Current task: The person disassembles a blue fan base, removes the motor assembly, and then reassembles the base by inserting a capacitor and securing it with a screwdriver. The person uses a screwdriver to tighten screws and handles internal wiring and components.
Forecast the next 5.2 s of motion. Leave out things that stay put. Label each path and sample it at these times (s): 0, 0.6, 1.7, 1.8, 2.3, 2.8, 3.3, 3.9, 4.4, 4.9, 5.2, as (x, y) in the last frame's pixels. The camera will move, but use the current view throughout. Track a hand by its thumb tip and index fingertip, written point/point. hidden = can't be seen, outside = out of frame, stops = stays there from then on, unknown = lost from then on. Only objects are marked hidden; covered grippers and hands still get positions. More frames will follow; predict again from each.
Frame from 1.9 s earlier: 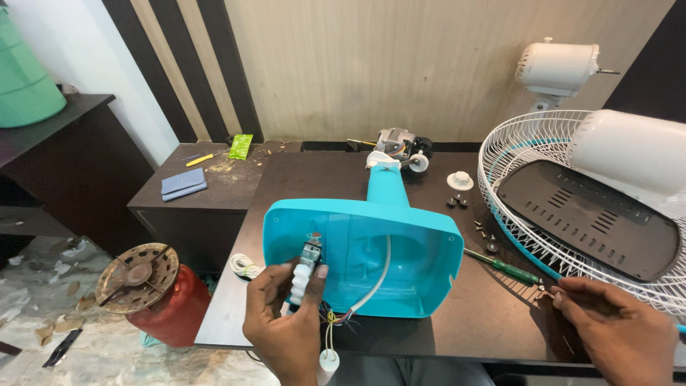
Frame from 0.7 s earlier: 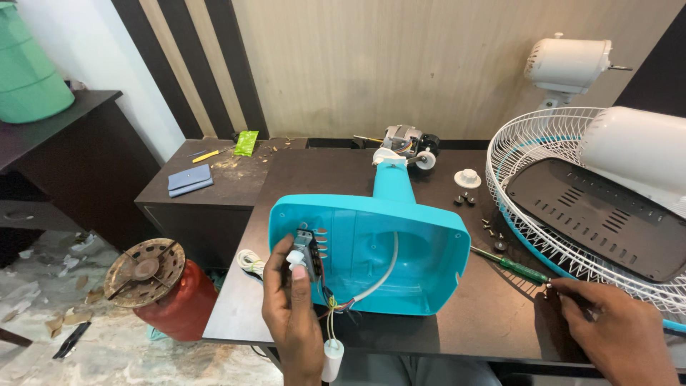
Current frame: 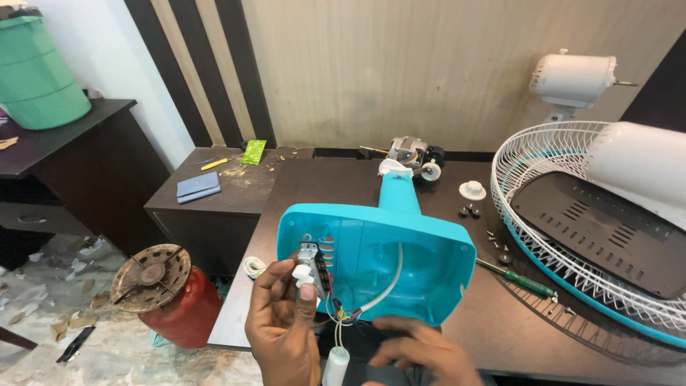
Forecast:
switch assembly with white buttons: (309, 270) (304, 283) (318, 269) (318, 269) (332, 273) (326, 271) (322, 268) (325, 280) (325, 275) (321, 264) (331, 262)
white cylindrical capacitor: (337, 367) (333, 346) (426, 348) (422, 338) (420, 320) (404, 289) (412, 283) (397, 281) (395, 281) (392, 282) (389, 281)
left hand: (311, 286)/(292, 264) (300, 294)/(280, 279) (321, 287)/(305, 273) (321, 285)/(306, 271) (340, 288)/(320, 273) (330, 283)/(313, 270) (312, 282)/(306, 268) (328, 299)/(302, 280) (331, 290)/(308, 286) (330, 280)/(317, 274) (376, 293)/(366, 278)
right hand: (384, 379)/(384, 364) (360, 353)/(360, 348) (445, 312)/(418, 315) (456, 331)/(418, 308) (421, 318)/(415, 307) (408, 286)/(415, 266) (414, 293)/(430, 266) (400, 294)/(408, 260) (396, 294)/(410, 266) (396, 294)/(409, 270) (397, 293)/(409, 278)

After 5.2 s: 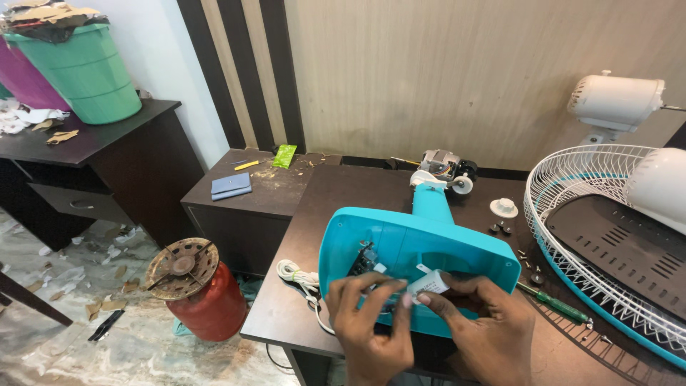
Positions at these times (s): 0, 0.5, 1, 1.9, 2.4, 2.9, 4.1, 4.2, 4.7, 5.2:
white cylindrical capacitor: (427, 285) (427, 283) (421, 285) (421, 284) (423, 285) (419, 285) (415, 287) (413, 287) (408, 285) (407, 281)
small metal screw: hidden hidden (591, 331) (560, 314) (434, 301) (425, 283) (414, 265) (411, 264) (410, 261) (407, 260)
left hand: (410, 296)/(401, 281) (432, 299)/(416, 275) (429, 301)/(412, 278) (429, 299)/(410, 275) (430, 299)/(413, 275) (428, 300)/(412, 276) (426, 298)/(409, 274) (425, 296)/(409, 274) (421, 291)/(401, 273) (414, 293)/(404, 267)
right hand: (429, 299)/(441, 285) (485, 303)/(497, 288) (601, 346)/(607, 322) (576, 321)/(579, 314) (441, 310)/(445, 292) (435, 287)/(463, 267) (423, 270)/(465, 254) (418, 269)/(464, 256) (416, 267)/(449, 262) (413, 271)/(423, 262)

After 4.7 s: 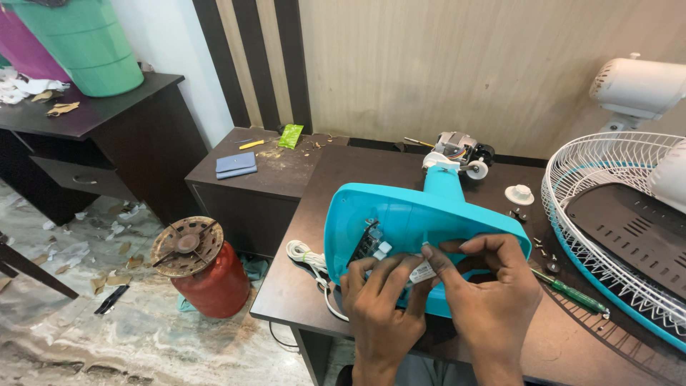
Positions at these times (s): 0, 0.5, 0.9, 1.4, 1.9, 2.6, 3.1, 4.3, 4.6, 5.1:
small metal screw: hidden hidden hidden hidden hidden hidden hidden hidden (606, 318) (585, 309)
left hand: (437, 277)/(417, 258) (429, 278)/(420, 252) (428, 278)/(417, 246) (425, 279)/(412, 245) (423, 279)/(416, 245) (432, 277)/(418, 246) stops
right hand: (433, 252)/(468, 247) (429, 256)/(440, 247) (429, 251)/(450, 238) (422, 261)/(429, 250) (422, 257)/(434, 241) (636, 330)/(649, 302) (619, 331)/(628, 308) (617, 337)/(631, 318) (619, 333)/(635, 312) (625, 305)/(637, 302)

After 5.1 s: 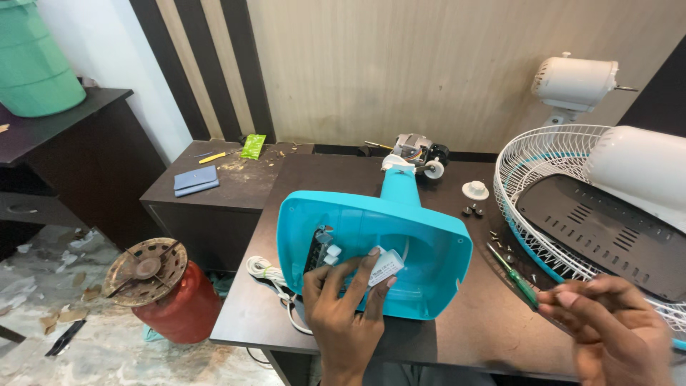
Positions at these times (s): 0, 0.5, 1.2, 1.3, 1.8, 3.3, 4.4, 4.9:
blue plastic fan base: (375, 250) (375, 250) (375, 250) (375, 250) (375, 250) (376, 250) (428, 255) (435, 257)
white cylindrical capacitor: (385, 267) (379, 268) (376, 270) (375, 270) (375, 271) (379, 268) (426, 269) (436, 274)
small metal screw: (539, 297) (389, 256) (376, 253) (376, 252) (374, 253) (418, 277) (461, 265) (448, 261)
left hand: (395, 282)/(375, 254) (390, 280)/(372, 255) (383, 282)/(371, 258) (382, 282)/(371, 258) (380, 282)/(369, 260) (390, 286)/(371, 267) (429, 286)/(413, 263) (438, 291)/(423, 269)
right hand: (573, 290)/(583, 286) (396, 266)/(403, 235) (381, 258)/(394, 237) (380, 257)/(399, 242) (378, 253)/(393, 232) (432, 293)/(429, 283) (465, 278)/(469, 263) (455, 268)/(479, 238)

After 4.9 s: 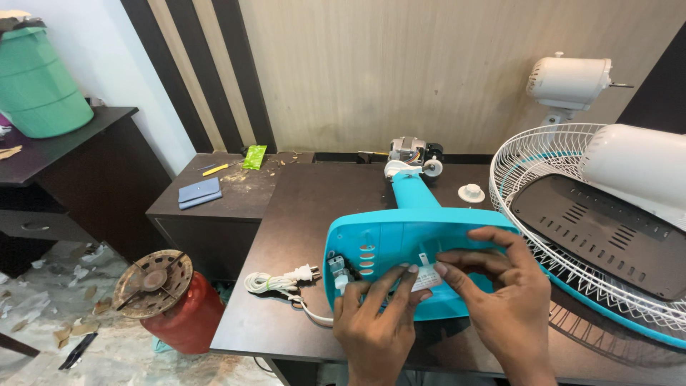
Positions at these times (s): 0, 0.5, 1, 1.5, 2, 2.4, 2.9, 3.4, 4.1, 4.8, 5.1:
green-handled screwdriver: (503, 281) (503, 281) (503, 281) (503, 281) (503, 281) (503, 281) (514, 277) (521, 274) (539, 277) (504, 315) (493, 327)
right hand: (444, 269)/(468, 239) (437, 264)/(482, 241) (440, 264)/(484, 246) (439, 267)/(473, 245) (437, 261)/(473, 245) (438, 262)/(464, 250) (455, 268)/(478, 256) (536, 290)/(523, 271) (551, 292)/(551, 281) (481, 314)/(498, 292) (469, 317)/(484, 306)

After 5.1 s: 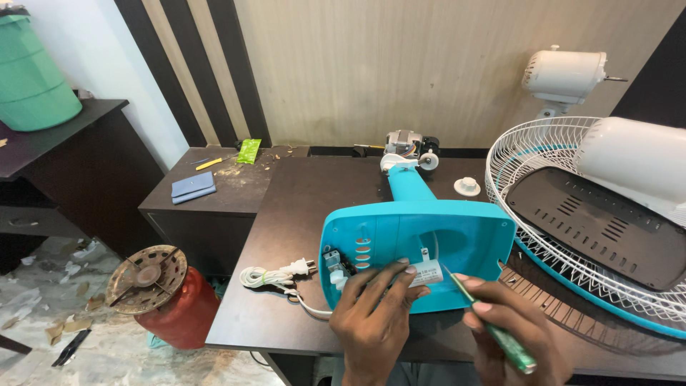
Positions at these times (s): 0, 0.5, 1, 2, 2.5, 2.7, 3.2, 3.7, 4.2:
green-handled screwdriver: (493, 325) (463, 313) (461, 310) (455, 315) (449, 312) (451, 311) (453, 312) (456, 312) (445, 306)
left hand: (425, 290)/(412, 271) (420, 291)/(410, 271) (420, 291)/(411, 272) (426, 285)/(412, 291) (433, 288)/(418, 289) (431, 288)/(417, 290) (428, 281)/(415, 289) (428, 284)/(417, 290) (427, 289)/(411, 280)
right hand: (466, 314)/(482, 302) (445, 311)/(458, 299) (442, 306)/(458, 296) (450, 310)/(452, 308) (446, 318)/(441, 306) (444, 313)/(443, 303) (439, 306)/(446, 304) (443, 308)/(451, 303) (434, 316)/(440, 296)

